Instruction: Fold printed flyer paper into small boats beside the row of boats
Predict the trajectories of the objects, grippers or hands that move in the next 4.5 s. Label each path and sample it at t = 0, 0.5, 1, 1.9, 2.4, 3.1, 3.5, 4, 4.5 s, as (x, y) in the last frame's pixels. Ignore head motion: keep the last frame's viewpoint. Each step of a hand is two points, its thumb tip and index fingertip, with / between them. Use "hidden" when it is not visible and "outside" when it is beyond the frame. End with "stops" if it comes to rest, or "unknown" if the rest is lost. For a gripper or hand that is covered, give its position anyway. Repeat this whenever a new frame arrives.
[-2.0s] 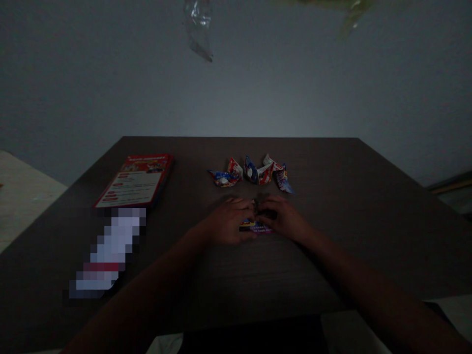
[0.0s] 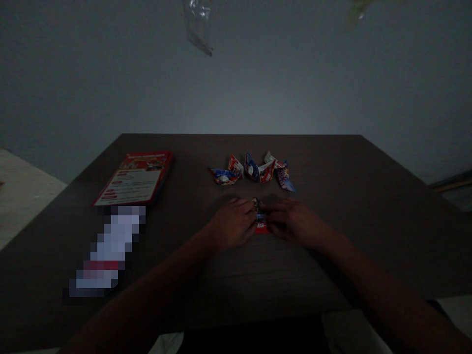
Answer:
left hand: (257, 224)/(258, 219) (256, 223)/(257, 219) (257, 221)/(258, 217) (258, 219)/(255, 215) (255, 217)/(249, 214) (254, 217)/(247, 216) (252, 217)/(241, 216) (246, 217)/(233, 218) (236, 217)/(225, 221)
right hand: (271, 226)/(265, 225) (270, 225)/(266, 224) (269, 223)/(265, 222) (261, 219)/(262, 216) (261, 218)/(266, 217) (259, 215)/(267, 216) (262, 217)/(268, 212) (268, 216)/(276, 216) (279, 217)/(280, 214)

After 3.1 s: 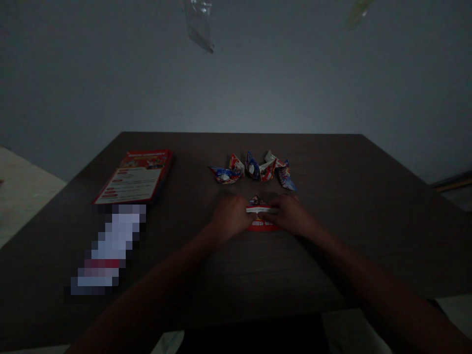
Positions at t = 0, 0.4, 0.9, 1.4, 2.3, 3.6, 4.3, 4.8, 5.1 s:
folded red and blue flyer: (258, 215) (258, 216) (258, 216) (258, 216) (259, 216) (264, 214) (261, 202) (258, 197) (256, 202)
left hand: (255, 216)/(248, 215) (253, 216)/(242, 215) (247, 216)/(234, 217) (237, 215)/(226, 220) (238, 214)/(237, 211) (259, 225)/(262, 211) (257, 206)/(257, 204) unknown
right hand: (260, 214)/(268, 215) (263, 216)/(269, 211) (269, 215)/(277, 215) (280, 216)/(281, 213) (281, 215)/(279, 209) (281, 203)/(281, 197) (278, 205)/(276, 199) (273, 207)/(273, 206) (273, 207)/(272, 205)

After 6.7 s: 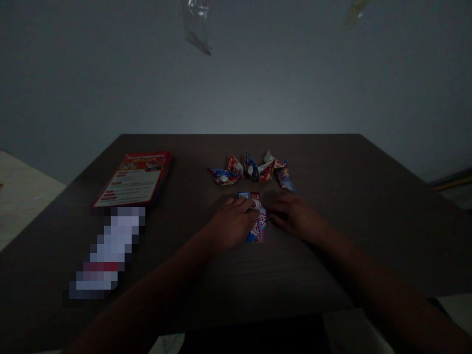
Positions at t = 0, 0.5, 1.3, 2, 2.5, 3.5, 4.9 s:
folded red and blue flyer: (254, 216) (254, 218) (255, 218) (253, 218) (251, 217) (257, 206) (259, 203)
left hand: (256, 221)/(262, 215) (256, 221)/(259, 217) (256, 223)/(261, 216) (256, 239)/(260, 212) (254, 245)/(261, 213) (258, 229)/(258, 228) (258, 227)/(258, 226)
right hand: (271, 217)/(265, 213) (263, 216)/(252, 200) (291, 233)/(271, 213) (273, 241)/(259, 229) (267, 226)/(257, 219) (267, 220)/(261, 215) (264, 222)/(258, 220)

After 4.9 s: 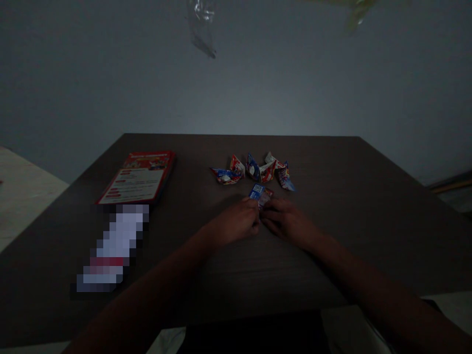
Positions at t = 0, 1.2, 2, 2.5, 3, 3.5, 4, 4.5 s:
left hand: (258, 226)/(258, 225) (253, 225)/(255, 221) (251, 220)/(249, 224) (246, 220)/(243, 224) (240, 221)/(244, 224) (249, 220)/(243, 224) (242, 216)/(244, 215) (251, 211)/(252, 209)
right hand: (265, 222)/(259, 219) (262, 222)/(257, 221) (258, 218)/(259, 219) (256, 218)/(258, 217) (246, 221)/(255, 215) (257, 215)/(258, 214) (278, 195)/(272, 193) (270, 209)/(265, 206)

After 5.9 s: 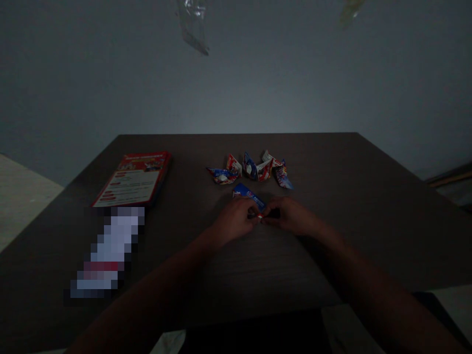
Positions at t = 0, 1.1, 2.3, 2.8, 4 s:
folded red and blue flyer: (250, 200) (250, 201) (261, 210) (261, 212) (254, 212)
left hand: (257, 219)/(258, 217) (249, 217)/(256, 213) (262, 230)/(266, 231) (247, 215)/(249, 222) (257, 231)/(251, 212)
right hand: (264, 221)/(262, 221) (257, 218)/(264, 213) (270, 203)/(269, 201) (279, 206)/(266, 191) (270, 218)/(256, 207)

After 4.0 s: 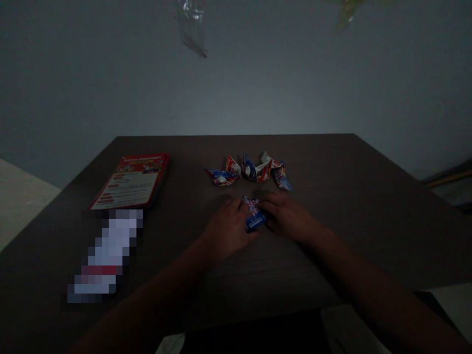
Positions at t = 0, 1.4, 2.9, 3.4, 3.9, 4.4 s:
folded red and blue flyer: (254, 213) (252, 202) stops
left hand: (256, 232)/(250, 213) (242, 214)/(245, 213) (247, 208)/(242, 208) (242, 208)/(242, 204) (235, 209)/(234, 203) (228, 211)/(226, 205)
right hand: (269, 219)/(256, 208) (266, 214)/(257, 215) (254, 208)/(252, 192) (256, 208)/(254, 191) (262, 208)/(259, 190) (271, 209)/(267, 192)

